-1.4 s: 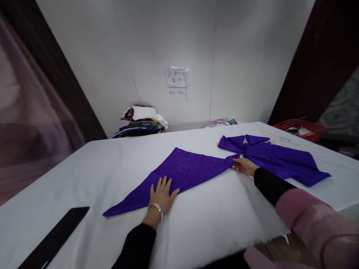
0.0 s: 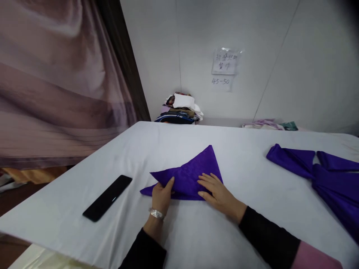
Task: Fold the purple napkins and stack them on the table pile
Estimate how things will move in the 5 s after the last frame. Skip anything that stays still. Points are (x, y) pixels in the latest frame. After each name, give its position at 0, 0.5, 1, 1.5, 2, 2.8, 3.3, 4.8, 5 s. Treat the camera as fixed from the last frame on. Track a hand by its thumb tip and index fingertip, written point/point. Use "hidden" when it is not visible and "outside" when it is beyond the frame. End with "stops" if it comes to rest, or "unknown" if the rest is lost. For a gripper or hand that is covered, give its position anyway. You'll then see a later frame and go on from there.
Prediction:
purple satin napkin: (192, 179) (189, 181) (192, 179) (194, 179) (195, 178) (191, 179) (189, 181) (193, 188) (193, 186)
left hand: (174, 177)/(173, 178) (160, 182)/(156, 181) (148, 189)/(139, 182) (147, 195)/(144, 184) (146, 190)/(147, 192) (145, 189)/(144, 195) (144, 193)/(142, 200) unknown
right hand: (201, 193)/(197, 182) (202, 200)/(196, 187) (203, 201)/(197, 191) (206, 198)/(200, 194) (206, 201)/(199, 194) (207, 204)/(199, 193) (210, 204)/(201, 193) (203, 151)/(204, 145) (205, 173)/(202, 161)

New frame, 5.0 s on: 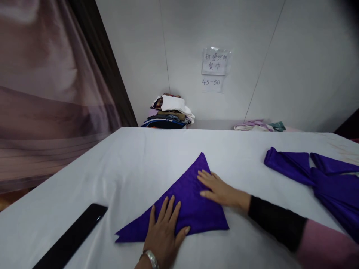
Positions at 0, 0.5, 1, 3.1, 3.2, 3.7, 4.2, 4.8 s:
purple satin napkin: (188, 205) (191, 200) (191, 203) (205, 227) (209, 230) (203, 196) (201, 191) (202, 190)
left hand: (185, 227)/(182, 202) (189, 237)/(180, 208) (131, 247)/(138, 231) unknown
right hand: (201, 194)/(196, 176) (216, 252)/(202, 223) (218, 235)/(205, 230) (249, 242)/(230, 219) (242, 254)/(226, 224) (243, 214)/(237, 195) (241, 206)/(236, 193) (241, 203)/(235, 194)

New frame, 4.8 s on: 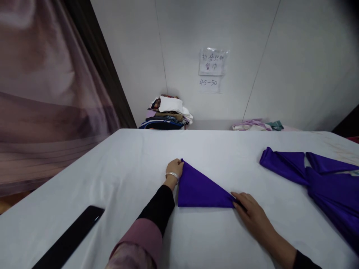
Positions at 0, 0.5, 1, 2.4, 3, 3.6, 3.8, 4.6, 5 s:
purple satin napkin: (198, 191) (197, 191) (197, 191) (224, 210) (223, 210) (220, 208) (220, 207) (222, 210) (223, 212)
right hand: (235, 204)/(230, 194) (236, 204)/(230, 197) (235, 203)/(233, 203) (228, 221)/(220, 195) (253, 187)/(246, 177) (250, 182)/(253, 187) (250, 182)/(251, 181) (233, 196)/(229, 180) (226, 215)/(221, 188)

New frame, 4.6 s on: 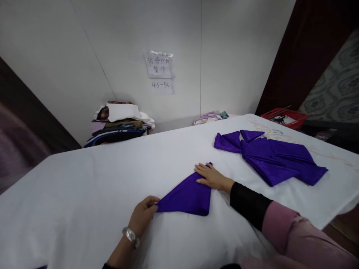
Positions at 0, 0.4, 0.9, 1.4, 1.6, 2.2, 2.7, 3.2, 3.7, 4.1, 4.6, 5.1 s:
purple satin napkin: (191, 197) (190, 197) (196, 201) (195, 207) (195, 211) (195, 212) (195, 212) (195, 210) (193, 209) (195, 203) (195, 200) (192, 199)
left hand: (158, 207)/(160, 203) (157, 207)/(160, 200) (179, 232)/(175, 226) (174, 209)/(173, 212) (174, 191)/(176, 190) (186, 171)/(179, 172) (184, 171)/(182, 171) (180, 173)/(180, 171) (181, 182)/(186, 183) (177, 202)/(186, 201) (182, 196)/(181, 188) (180, 198)/(176, 183)
right hand: (197, 181)/(194, 170) (191, 197)/(185, 179) (181, 255)/(173, 215) (199, 238)/(183, 228) (204, 243)/(181, 234) (200, 247)/(179, 248) (200, 248)/(179, 248) (202, 238)/(184, 244) (193, 215)/(187, 213) (188, 194)/(180, 188) (185, 185)/(177, 177) (182, 183)/(173, 177)

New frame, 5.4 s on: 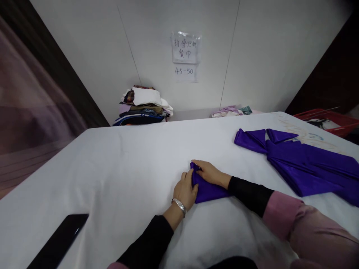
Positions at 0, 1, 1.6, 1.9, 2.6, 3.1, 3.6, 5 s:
purple satin napkin: (208, 188) (206, 186) (206, 186) (207, 180) stops
left hand: (195, 185)/(193, 170) (196, 171)/(197, 173) (190, 176)/(199, 169) (191, 176)/(197, 173) (191, 176)/(191, 177) (191, 181)/(189, 182) (188, 180)/(188, 179) (221, 187)/(210, 169)
right hand: (198, 171)/(190, 161) (227, 214)/(218, 191) (228, 195)/(217, 188) (229, 185)/(221, 179) (226, 183)/(219, 174) (207, 190)/(201, 177) (207, 194)/(200, 179) unknown

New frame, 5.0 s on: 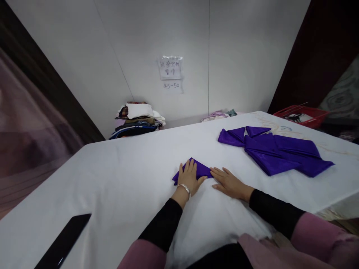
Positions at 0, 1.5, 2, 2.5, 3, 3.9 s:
purple satin napkin: (193, 171) (193, 172) (196, 175) (192, 181) (177, 175) (173, 170)

